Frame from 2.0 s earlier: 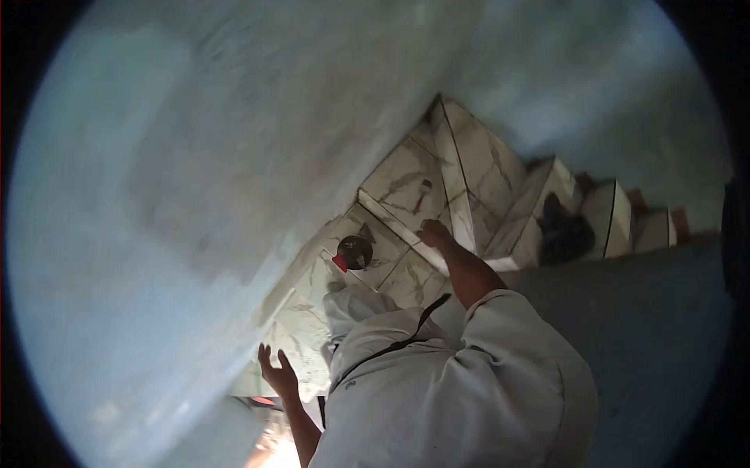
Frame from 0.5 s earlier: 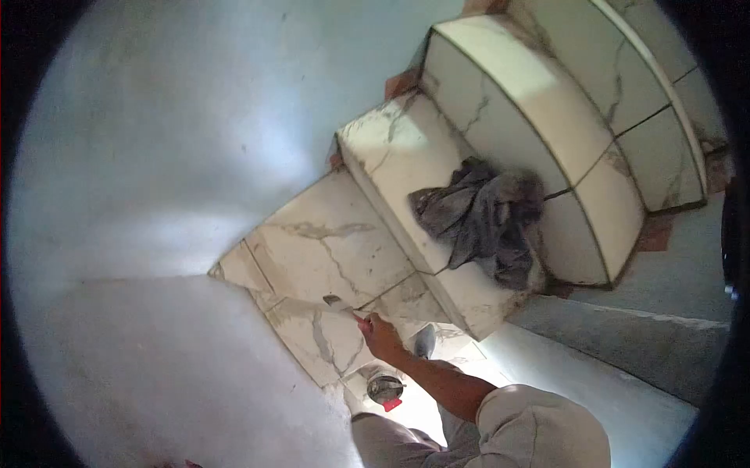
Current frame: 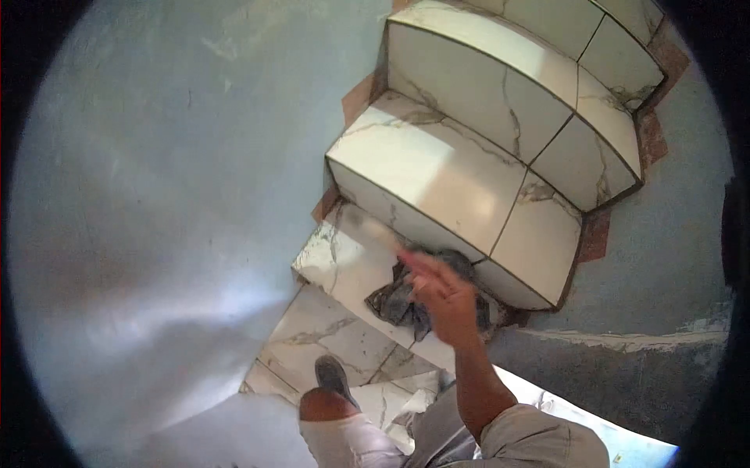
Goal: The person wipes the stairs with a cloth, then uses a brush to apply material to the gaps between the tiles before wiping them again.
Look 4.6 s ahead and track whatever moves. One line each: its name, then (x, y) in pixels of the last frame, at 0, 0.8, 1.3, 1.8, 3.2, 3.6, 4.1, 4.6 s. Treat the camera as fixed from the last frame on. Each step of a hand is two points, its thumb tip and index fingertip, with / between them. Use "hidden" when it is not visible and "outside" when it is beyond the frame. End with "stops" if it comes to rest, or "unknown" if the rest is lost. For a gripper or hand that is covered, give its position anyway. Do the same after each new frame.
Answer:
red-handled paintbrush: (387, 240) (365, 75) (336, 113) (409, 92) (591, 195) (600, 203) (605, 210) (588, 254)
left hand: outside/(230, 466) (180, 310)/(159, 293) (157, 297)/(156, 297) (278, 263)/(266, 240) (402, 155)/(391, 137) stops
right hand: (420, 276)/(412, 257) (367, 81)/(369, 81) (343, 125)/(340, 122) (407, 91)/(407, 92) (585, 198)/(586, 196) (604, 199)/(602, 196) (601, 212)/(599, 216) (583, 262)/(584, 264)

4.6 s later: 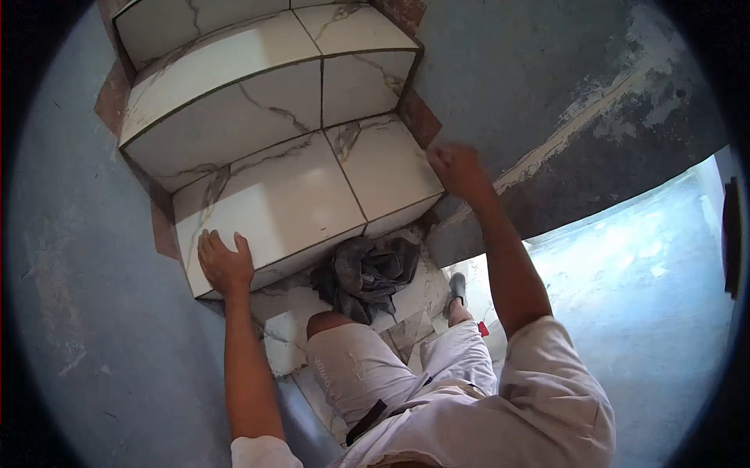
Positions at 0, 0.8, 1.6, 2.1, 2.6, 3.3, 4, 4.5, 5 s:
red-handled paintbrush: (434, 154) (398, 111) (400, 104) (393, 103) (397, 101) (398, 95) (348, 115) (317, 127) (288, 203)
right hand: (433, 154)/(435, 152) (399, 99)/(401, 102) (387, 92)/(398, 94) (385, 99)/(395, 97) (391, 85)/(401, 84) (395, 91)/(396, 94) (346, 115)/(348, 113) (327, 123)/(321, 121) (295, 214)/(291, 208)

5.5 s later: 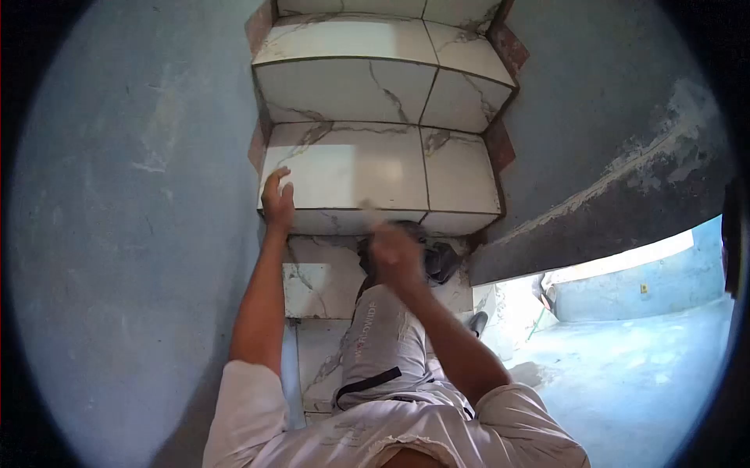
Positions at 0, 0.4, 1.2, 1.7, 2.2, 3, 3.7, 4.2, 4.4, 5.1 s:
red-handled paintbrush: (374, 219) (311, 200) (274, 143) (279, 128) (287, 21) (481, 143) (463, 152) (464, 166) stops
left hand: (288, 181)/(288, 167) (308, 271)/(314, 273) (317, 317)/(314, 313) (304, 243)/(298, 236) (316, 172)/(300, 163) (320, 173)/(305, 166) (321, 172)/(305, 167) (323, 174)/(305, 168) (323, 173)/(303, 168) (329, 167)/(312, 158)
right hand: (373, 244)/(371, 231) (308, 217)/(303, 204) (270, 147)/(264, 145) (271, 129)/(271, 126) (276, 8)/(277, 13) (480, 134)/(478, 132) (456, 151)/(454, 143) (454, 214)/(472, 185) (445, 280)/(462, 262) (500, 360)/(501, 358)

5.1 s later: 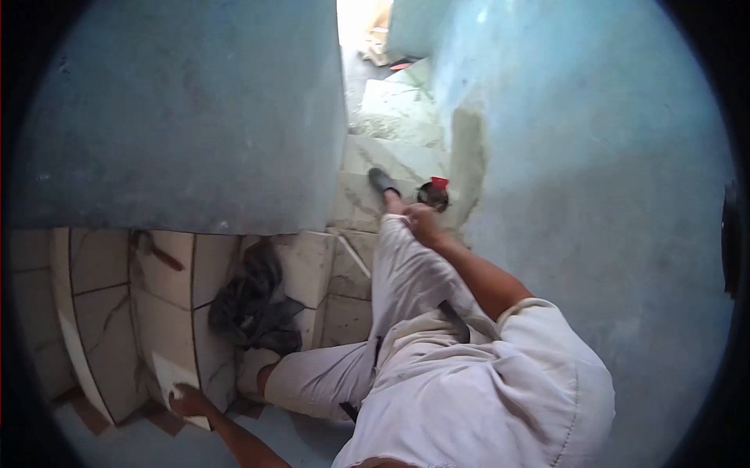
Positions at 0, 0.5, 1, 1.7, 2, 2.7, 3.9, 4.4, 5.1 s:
dark gray cloth: (254, 304) (254, 304) (254, 304) (254, 304) (254, 304) (227, 347) (215, 363) (215, 349) (206, 303)
left hand: (172, 377)/(168, 386) (228, 316)/(215, 331) (221, 351)/(214, 353) (177, 289)/(139, 276) (184, 317)/(175, 319) (174, 383)/(168, 387) stops
right hand: (405, 214)/(405, 210) (338, 251)/(339, 243) (290, 289)/(289, 279) (325, 240)/(328, 231) (306, 266)/(307, 259) (210, 311)/(202, 298) (180, 345)/(177, 338) (165, 311)/(160, 301) (134, 275)/(132, 267)

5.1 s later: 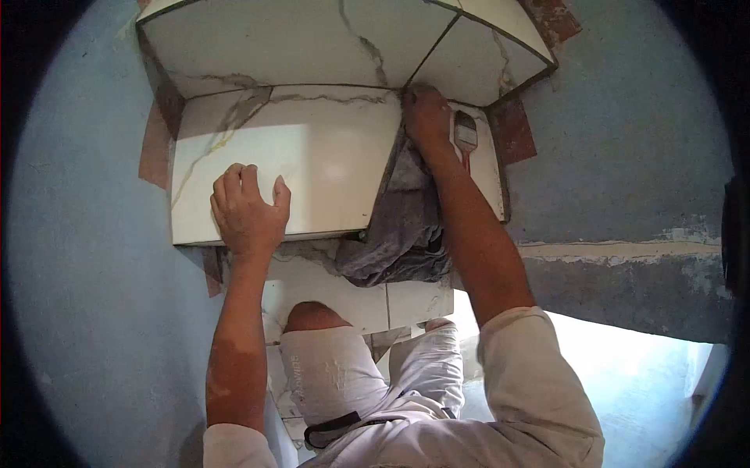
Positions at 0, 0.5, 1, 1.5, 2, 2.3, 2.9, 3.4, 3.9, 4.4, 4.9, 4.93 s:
dark gray cloth: (398, 222) (399, 223) (399, 223) (396, 221) (392, 219) (388, 215) (409, 193) (412, 174) (447, 195) (510, 303) (380, 285) (381, 292)
left hand: (272, 179)/(252, 165) (276, 183)/(254, 168) (275, 182)/(253, 168) (269, 181)/(248, 167) (274, 182)/(252, 170) (272, 179)/(250, 166) (272, 183)/(251, 170) (274, 184)/(252, 172) (273, 184)/(251, 174) (271, 183)/(250, 177) (282, 282)/(272, 284) (288, 305)/(278, 306)
right hand: (413, 102)/(419, 98) (416, 98)/(422, 96) (417, 99)/(423, 95) (410, 92)/(414, 88) (405, 88)/(413, 87) (403, 79)/(412, 80) (431, 62)/(439, 63) outside outside (554, 82)/(530, 88) (363, 189)/(391, 151) (348, 182)/(372, 145)

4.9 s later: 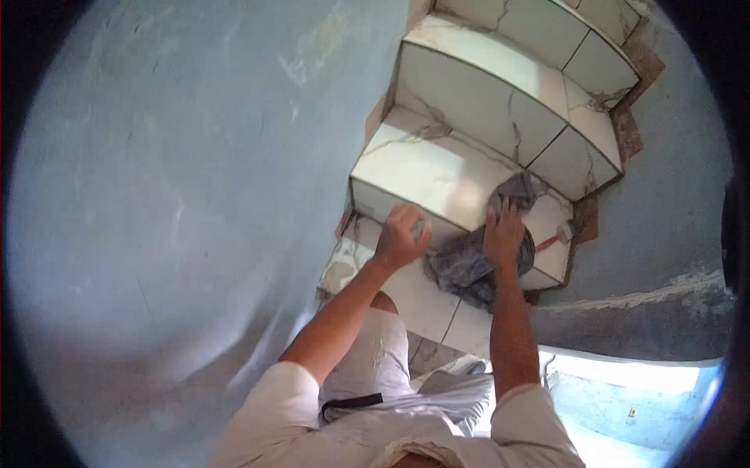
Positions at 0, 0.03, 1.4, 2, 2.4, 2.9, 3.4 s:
dark gray cloth: (478, 252) (478, 254) (399, 272) (480, 315) (489, 308) (474, 306) (475, 311)
left hand: (425, 220)/(419, 218) (420, 235)/(414, 231) (327, 339)/(330, 338) (393, 237)/(394, 224) (466, 198)/(464, 182) (465, 202)/(462, 188) (454, 276)/(457, 266)
right hand: (484, 208)/(507, 196) (478, 200)/(498, 187) (361, 239)/(366, 227) (467, 281)/(477, 274) (484, 266)/(496, 262) (475, 271)/(481, 262) (473, 273)/(477, 267)

